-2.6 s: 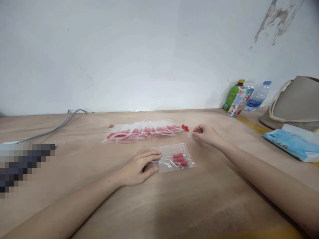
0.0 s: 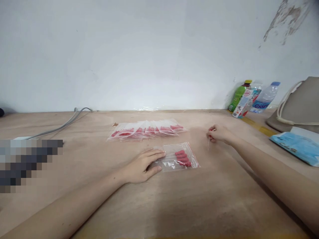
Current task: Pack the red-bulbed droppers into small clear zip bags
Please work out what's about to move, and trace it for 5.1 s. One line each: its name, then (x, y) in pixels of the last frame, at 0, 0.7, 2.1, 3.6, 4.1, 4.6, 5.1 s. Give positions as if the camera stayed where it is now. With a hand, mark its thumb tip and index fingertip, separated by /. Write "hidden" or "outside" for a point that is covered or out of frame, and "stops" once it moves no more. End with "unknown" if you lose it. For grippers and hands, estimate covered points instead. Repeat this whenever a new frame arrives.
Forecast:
clear zip bag of red droppers: (177, 157) (178, 157) (180, 156) (178, 132) (178, 132) (176, 131) (176, 131)
overlapping pile of filled zip bags: (141, 130) (141, 130) (140, 131) (122, 130) stops
left hand: (160, 169)/(168, 155) (160, 168)/(167, 153) (182, 135)/(183, 126) (170, 140)/(173, 139) (170, 139)/(170, 142) (171, 139)/(171, 141) (168, 137)/(169, 139)

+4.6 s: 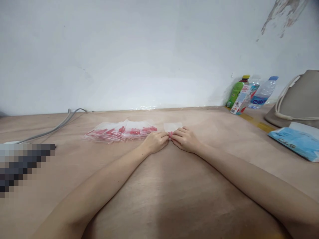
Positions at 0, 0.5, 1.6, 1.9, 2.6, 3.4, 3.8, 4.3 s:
clear zip bag of red droppers: (173, 130) (173, 130) (173, 130) (173, 131) (174, 132) (196, 128) (200, 127) (200, 127)
clear zip bag of red droppers: (148, 127) (148, 127) (148, 127) (148, 127) (148, 127) (155, 129) (170, 130) (169, 129)
left hand: (168, 138)/(168, 140) (165, 137)/(166, 138) (179, 137)/(179, 138) (171, 137)/(170, 139) (170, 138)/(165, 140) (162, 135)/(163, 133) (169, 140)/(170, 133) (172, 137)/(173, 138)
right hand: (172, 138)/(172, 139) (183, 137)/(182, 138) (186, 136)/(185, 137) (187, 137)/(187, 137) (183, 141)/(180, 134) (194, 137)/(195, 131) (181, 135)/(183, 137) (180, 134)/(181, 137)

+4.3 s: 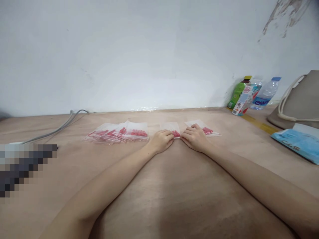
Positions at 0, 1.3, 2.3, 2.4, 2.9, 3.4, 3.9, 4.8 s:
clear zip bag of red droppers: (170, 130) (171, 131) (193, 128) (194, 128) (197, 127) stops
clear zip bag of red droppers: (137, 130) (137, 130) (138, 131) (140, 131) (166, 132) stops
left hand: (173, 138)/(174, 139) (162, 136)/(161, 139) (146, 138)/(148, 136) (148, 138)/(151, 137) (170, 142)/(171, 133) (166, 140)/(168, 136) (173, 137)/(173, 138) (160, 137)/(157, 140)
right hand: (181, 136)/(182, 138) (185, 135)/(187, 138) (204, 132)/(200, 130) (208, 134)/(203, 132) (179, 138)/(177, 137) (177, 136)/(177, 139) stops

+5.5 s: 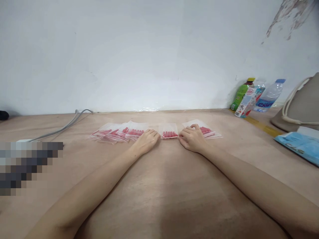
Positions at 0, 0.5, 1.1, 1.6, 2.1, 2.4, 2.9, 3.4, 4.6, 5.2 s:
clear zip bag of red droppers: (169, 131) (175, 129) (201, 131) (204, 130) (204, 130) (204, 130) (204, 130) (204, 130) hidden hidden
clear zip bag of red droppers: (138, 130) (138, 131) (152, 132) (164, 132) (164, 132) (164, 132) (164, 131) (165, 131) (186, 128) (199, 129)
clear zip bag of red droppers: hidden hidden (131, 131) (131, 131) (131, 131) (131, 131) (131, 131) (131, 131) (129, 132) (153, 133)
left hand: (157, 137)/(158, 139) (149, 138)/(148, 130) (161, 141)/(160, 135) (164, 142)/(166, 135) (166, 142)/(168, 135) (171, 141)/(172, 140) (171, 137)/(171, 138) (160, 137)/(158, 139) (143, 139)/(138, 131) (160, 142)/(159, 135)
right hand: (179, 137)/(180, 136) (184, 131)/(180, 130) (213, 137)/(207, 134) (178, 139)/(177, 138) (176, 137)/(177, 140) (175, 135)/(177, 139) (175, 136)/(177, 138) (178, 135)/(179, 137) (196, 129)/(191, 128) (197, 140)/(193, 136)

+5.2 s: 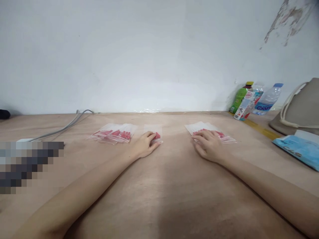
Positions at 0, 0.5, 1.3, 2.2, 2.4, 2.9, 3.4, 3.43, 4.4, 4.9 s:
clear zip bag of red droppers: (153, 134) (165, 134) (166, 134) (167, 132) (166, 133) (167, 133) (166, 132) (167, 132) (190, 132) (190, 131)
clear zip bag of red droppers: (127, 133) (127, 133) (127, 133) (127, 133) (127, 133) (127, 133) (127, 133) (127, 133) (149, 136) (167, 135)
left hand: (160, 143)/(159, 136) (161, 143)/(162, 137) (168, 143)/(170, 139) (174, 138)/(172, 139) (167, 138)/(166, 138) (157, 137)/(156, 139) (157, 140)/(158, 132) (155, 140)/(156, 131) (159, 145)/(157, 135) (164, 144)/(167, 139)
right hand: (196, 142)/(192, 138) (176, 144)/(175, 139) (178, 137)/(178, 140) (178, 137)/(180, 140) (179, 137)/(180, 139) (179, 137)/(180, 139) (176, 135)/(174, 137) (177, 134)/(175, 136) (193, 145)/(191, 139) (175, 143)/(174, 140)

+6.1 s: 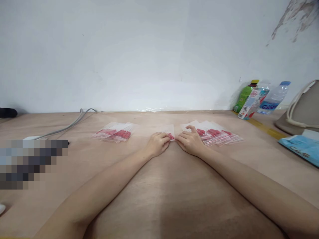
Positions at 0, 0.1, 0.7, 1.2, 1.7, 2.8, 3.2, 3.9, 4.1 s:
clear zip bag of red droppers: (165, 133) (165, 133) (165, 133) (166, 133) (167, 134) (194, 132) stops
clear zip bag of red droppers: (124, 132) (124, 132) (124, 132) (124, 132) (124, 132) (140, 134) (162, 137) (166, 135) (166, 134)
left hand: (170, 141)/(171, 141) (170, 141)/(172, 140) (175, 140)/(172, 141) (160, 140)/(158, 141) (158, 142)/(159, 138) (144, 137)/(148, 135) (168, 149)/(169, 136) (164, 145)/(170, 140) (167, 144)/(171, 139)
right hand: (178, 138)/(177, 141) (177, 138)/(178, 140) (177, 138)/(178, 140) (180, 138)/(180, 140) (178, 138)/(174, 138) (194, 143)/(191, 141) (175, 142)/(174, 141) (177, 139)/(178, 142) (178, 139)/(178, 141)

